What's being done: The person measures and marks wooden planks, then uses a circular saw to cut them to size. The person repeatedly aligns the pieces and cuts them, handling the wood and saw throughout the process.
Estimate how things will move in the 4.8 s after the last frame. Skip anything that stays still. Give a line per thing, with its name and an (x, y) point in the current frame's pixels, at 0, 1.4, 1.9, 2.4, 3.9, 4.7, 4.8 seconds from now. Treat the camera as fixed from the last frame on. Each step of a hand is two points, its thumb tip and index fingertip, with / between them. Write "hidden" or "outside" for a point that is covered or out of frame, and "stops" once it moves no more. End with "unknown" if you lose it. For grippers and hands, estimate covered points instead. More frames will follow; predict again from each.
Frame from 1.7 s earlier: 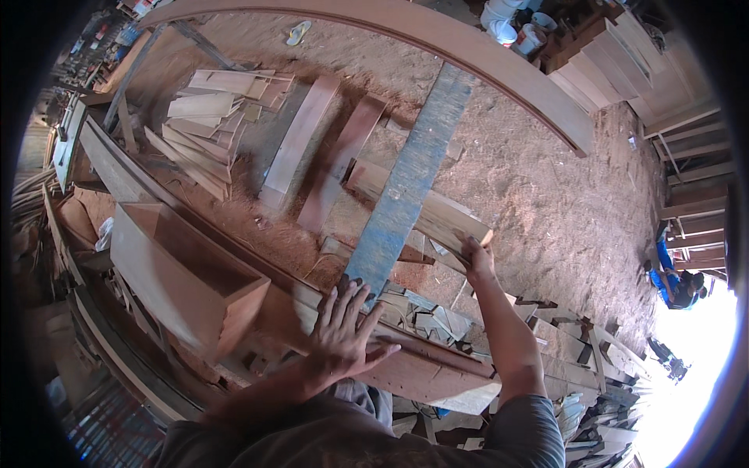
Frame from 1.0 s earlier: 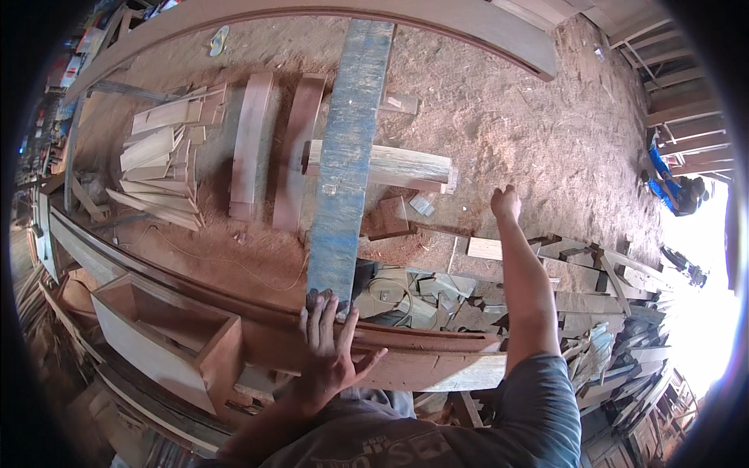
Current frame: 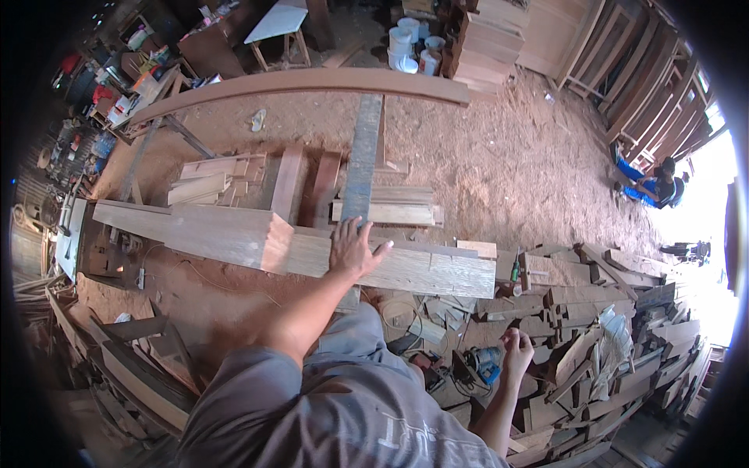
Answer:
wide reddish-brown plank: (324, 191) (324, 191) (324, 191) (324, 191) (223, 304) (203, 424) (210, 424)
left hand: (387, 244)/(367, 221) (174, 226)/(173, 225) (195, 230)/(203, 217) (196, 222)/(204, 208) (199, 226)/(201, 212) (273, 408)/(284, 421) (274, 409)/(286, 422)
right hand: (515, 328)/(508, 333) (310, 329)/(309, 337) (268, 317)/(269, 325) (295, 268)/(295, 269) (220, 335)/(224, 341) (168, 428)/(184, 438) (171, 429)/(187, 437)

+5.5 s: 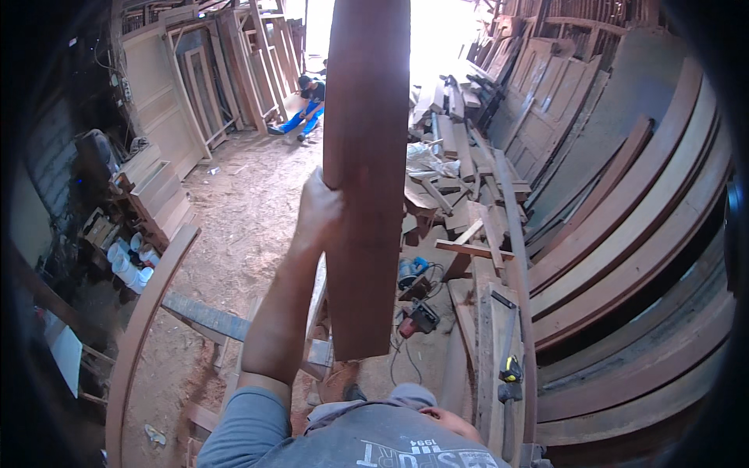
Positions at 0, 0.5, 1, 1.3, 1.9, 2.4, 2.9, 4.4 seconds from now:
wide reddish-brown plank: (366, 181) (318, 191) (315, 258) (307, 269) (317, 279) (319, 292) (319, 288) (323, 287)
left hand: (359, 170)/(356, 167) (332, 187)/(308, 182) (336, 232)/(316, 229) (329, 243)/(309, 242) (330, 250)/(312, 248) (320, 268)/(300, 261) (310, 270)/(288, 290) (313, 322)/(275, 315)
right hand: (422, 417)/(420, 414) (402, 346)/(403, 345) (417, 313)/(421, 317) (411, 301)/(413, 306) (360, 223)/(352, 234) (354, 212)/(339, 222) (346, 205)/(334, 216) (349, 217)/(345, 226)

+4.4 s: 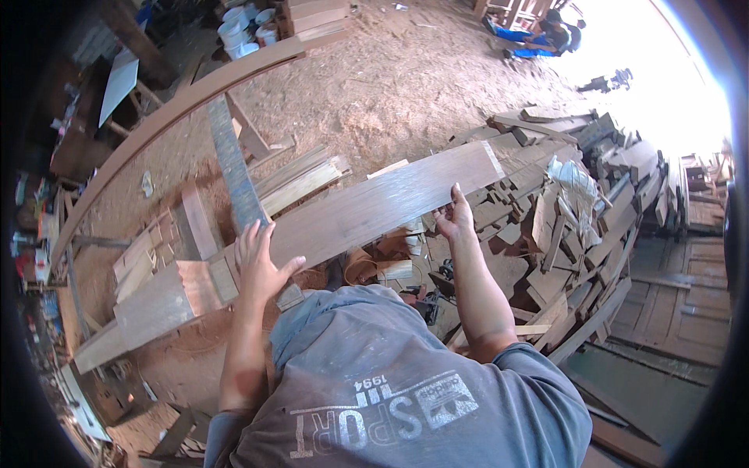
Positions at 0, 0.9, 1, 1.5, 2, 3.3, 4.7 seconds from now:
wide reddish-brown plank: (369, 211) (377, 201) (378, 200) (394, 222) (428, 220) (372, 241) (365, 211)
left hand: (300, 263)/(270, 223) (307, 238)/(284, 206) (309, 236)/(286, 203) (318, 267)/(295, 239) (325, 273)/(302, 254) (330, 264)/(313, 235) (292, 250)/(279, 228)
right hand: (459, 182)/(447, 184) (467, 176)/(446, 179) (463, 175)/(444, 177) (486, 204)/(465, 182) (510, 205)/(492, 182) (491, 220)/(475, 207) (460, 175)/(438, 162)

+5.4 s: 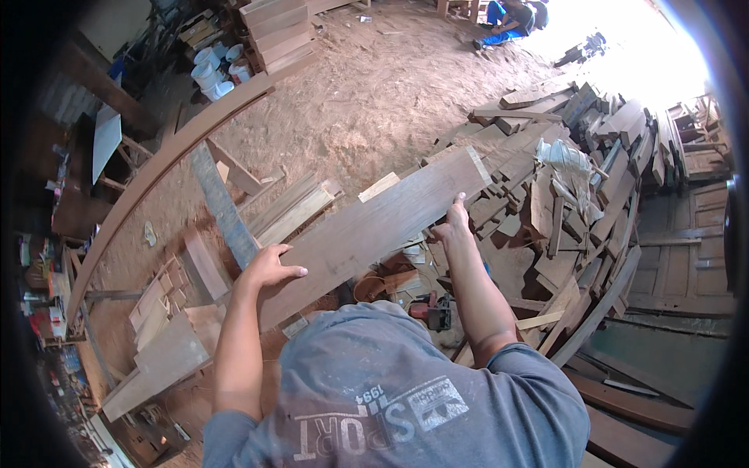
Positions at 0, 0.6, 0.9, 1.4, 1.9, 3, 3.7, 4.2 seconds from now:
wide reddish-brown plank: (369, 230) (358, 238) (334, 250) (331, 255) (337, 263) (353, 257) (344, 277) (353, 283)
left hand: (304, 275)/(288, 247) (307, 282)/(276, 245) (279, 329)/(257, 264) (275, 332)/(259, 275) (281, 337)/(263, 287) (257, 320)/(230, 317) (250, 318)/(242, 322) (250, 318)/(241, 319)
right hand: (462, 192)/(442, 191) (459, 189)/(440, 195) (437, 188)/(448, 175) (424, 237)/(379, 198) (433, 241)/(388, 211) (479, 179)/(490, 166) (485, 171)/(494, 166) (500, 175)/(504, 167)

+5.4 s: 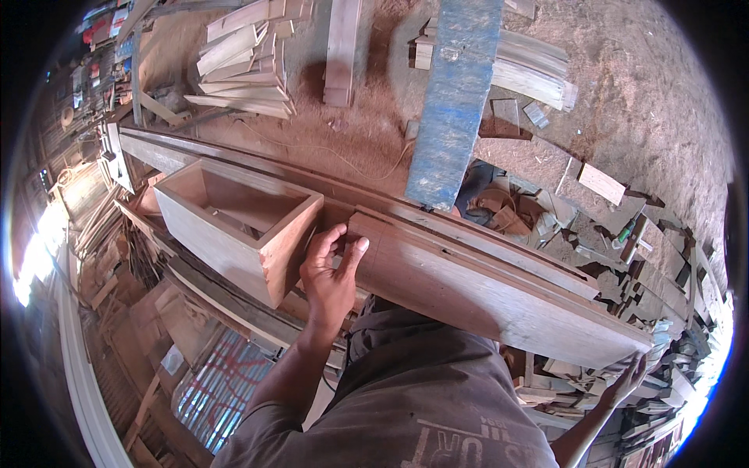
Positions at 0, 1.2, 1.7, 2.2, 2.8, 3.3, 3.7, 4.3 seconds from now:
wide reddish-brown plank: (494, 295) (487, 295) (489, 294) (489, 294) (489, 293) (520, 311) (540, 320) (544, 320)
left hand: (363, 242)/(349, 227) (360, 242)/(347, 228) (360, 241)/(347, 226) (361, 240)/(344, 226) (359, 240)/(346, 226) (334, 231)/(323, 218) (315, 222)/(307, 211) (308, 219)/(298, 207)

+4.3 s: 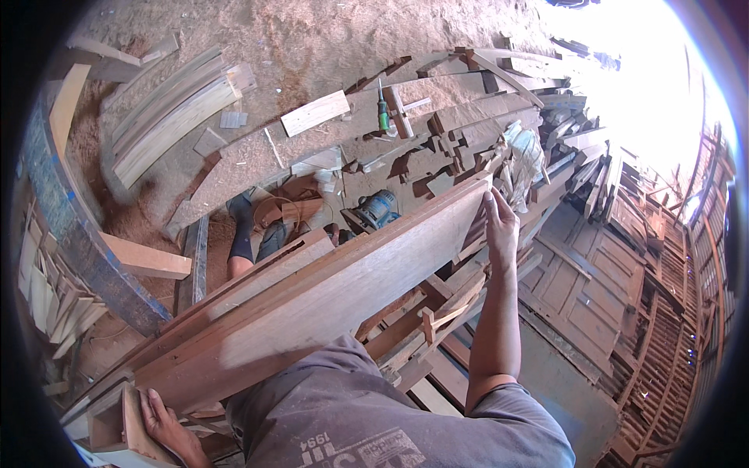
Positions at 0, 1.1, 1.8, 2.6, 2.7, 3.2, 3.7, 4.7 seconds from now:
wide reddish-brown plank: (330, 297) (329, 298) (331, 296) (281, 319) (281, 319) (283, 316) (282, 320) (359, 274)
left hand: (149, 395)/(145, 389) (147, 392)/(142, 386) (147, 392)/(140, 386) (167, 384)/(155, 379) (167, 384)/(155, 379) (168, 384)/(156, 378) (164, 383)/(152, 378) (219, 347)/(193, 331)
right hand: (489, 192)/(489, 184) (487, 195)/(487, 192) (484, 194)/(484, 191) (496, 191)/(494, 183) (498, 189)/(495, 184) (499, 190)/(498, 181) (496, 192)/(496, 185) (477, 207)/(486, 200)

